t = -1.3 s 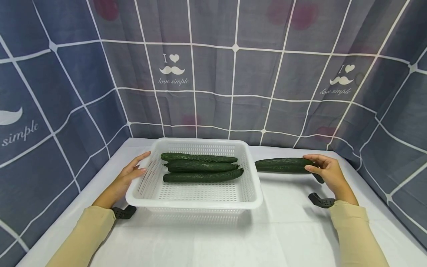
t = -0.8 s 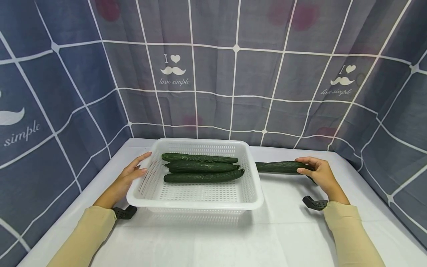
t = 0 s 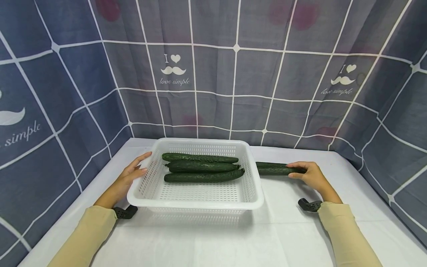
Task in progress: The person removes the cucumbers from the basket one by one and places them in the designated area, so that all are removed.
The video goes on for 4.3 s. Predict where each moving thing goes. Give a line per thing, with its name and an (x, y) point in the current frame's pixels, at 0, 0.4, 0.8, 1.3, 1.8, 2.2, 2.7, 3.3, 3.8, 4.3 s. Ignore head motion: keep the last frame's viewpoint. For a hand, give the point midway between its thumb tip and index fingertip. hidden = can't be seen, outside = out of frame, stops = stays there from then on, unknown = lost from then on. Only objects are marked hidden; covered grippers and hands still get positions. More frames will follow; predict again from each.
right hand: (287, 172) (287, 176) (287, 176) (287, 171) (282, 169) (277, 171) (271, 170) (258, 160) (244, 152) (230, 147)

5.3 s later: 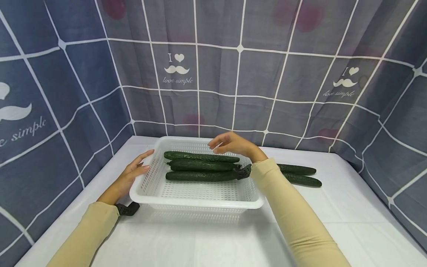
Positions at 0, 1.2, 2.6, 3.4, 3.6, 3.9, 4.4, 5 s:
thick dark green cucumber: (204, 165) (204, 165) (203, 166) (201, 161) (202, 160) (202, 158) (201, 156) (206, 153)
right hand: (210, 150) (206, 160) (208, 169) (205, 161) (205, 159) (206, 157) (208, 156) (216, 152)

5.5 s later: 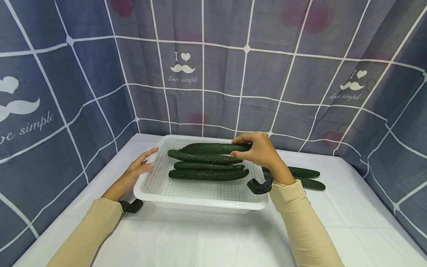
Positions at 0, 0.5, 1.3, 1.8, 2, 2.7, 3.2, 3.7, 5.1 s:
thick dark green cucumber: (218, 149) (227, 150) (243, 156) (256, 161) (260, 163) (271, 169) (282, 171) (292, 172) (296, 181)
right hand: (231, 149) (242, 152) (260, 159) (271, 164) (274, 166) (285, 173) (294, 176) (305, 177) (307, 186)

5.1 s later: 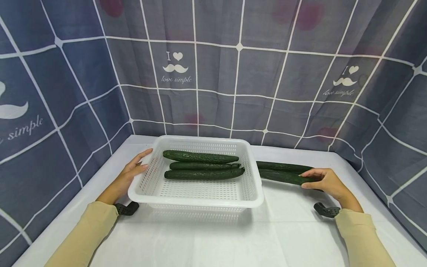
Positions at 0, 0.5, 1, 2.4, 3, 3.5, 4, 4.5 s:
thick dark green cucumber: (291, 178) (285, 181) (286, 183) (281, 183) stops
right hand: (302, 183) (295, 183) (294, 185) (287, 169) (274, 168) (268, 168) (253, 160) (235, 153)

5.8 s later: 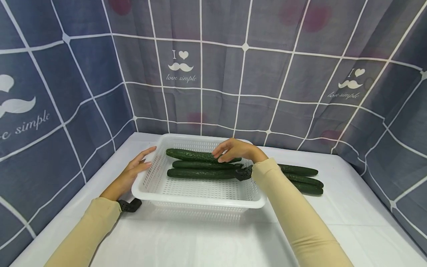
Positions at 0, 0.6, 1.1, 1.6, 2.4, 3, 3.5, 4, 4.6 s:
long dark green cucumber: (207, 174) (207, 174) (207, 174) (205, 174) (202, 163) (201, 156) (203, 154) (210, 152) (220, 151)
right hand: (214, 159) (209, 170) (210, 176) (209, 176) (205, 163) (208, 156) (211, 154) (221, 151) (240, 153)

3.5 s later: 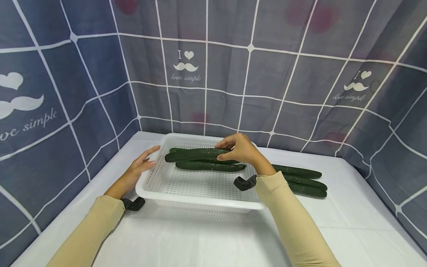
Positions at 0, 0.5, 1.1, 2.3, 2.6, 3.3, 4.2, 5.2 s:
long dark green cucumber: (207, 154) (214, 152) (225, 152) (264, 164) (272, 167) (290, 176) (310, 181) (298, 189)
right hand: (215, 154) (225, 152) (244, 154) (283, 168) (290, 172) (306, 181) (324, 187) (307, 194)

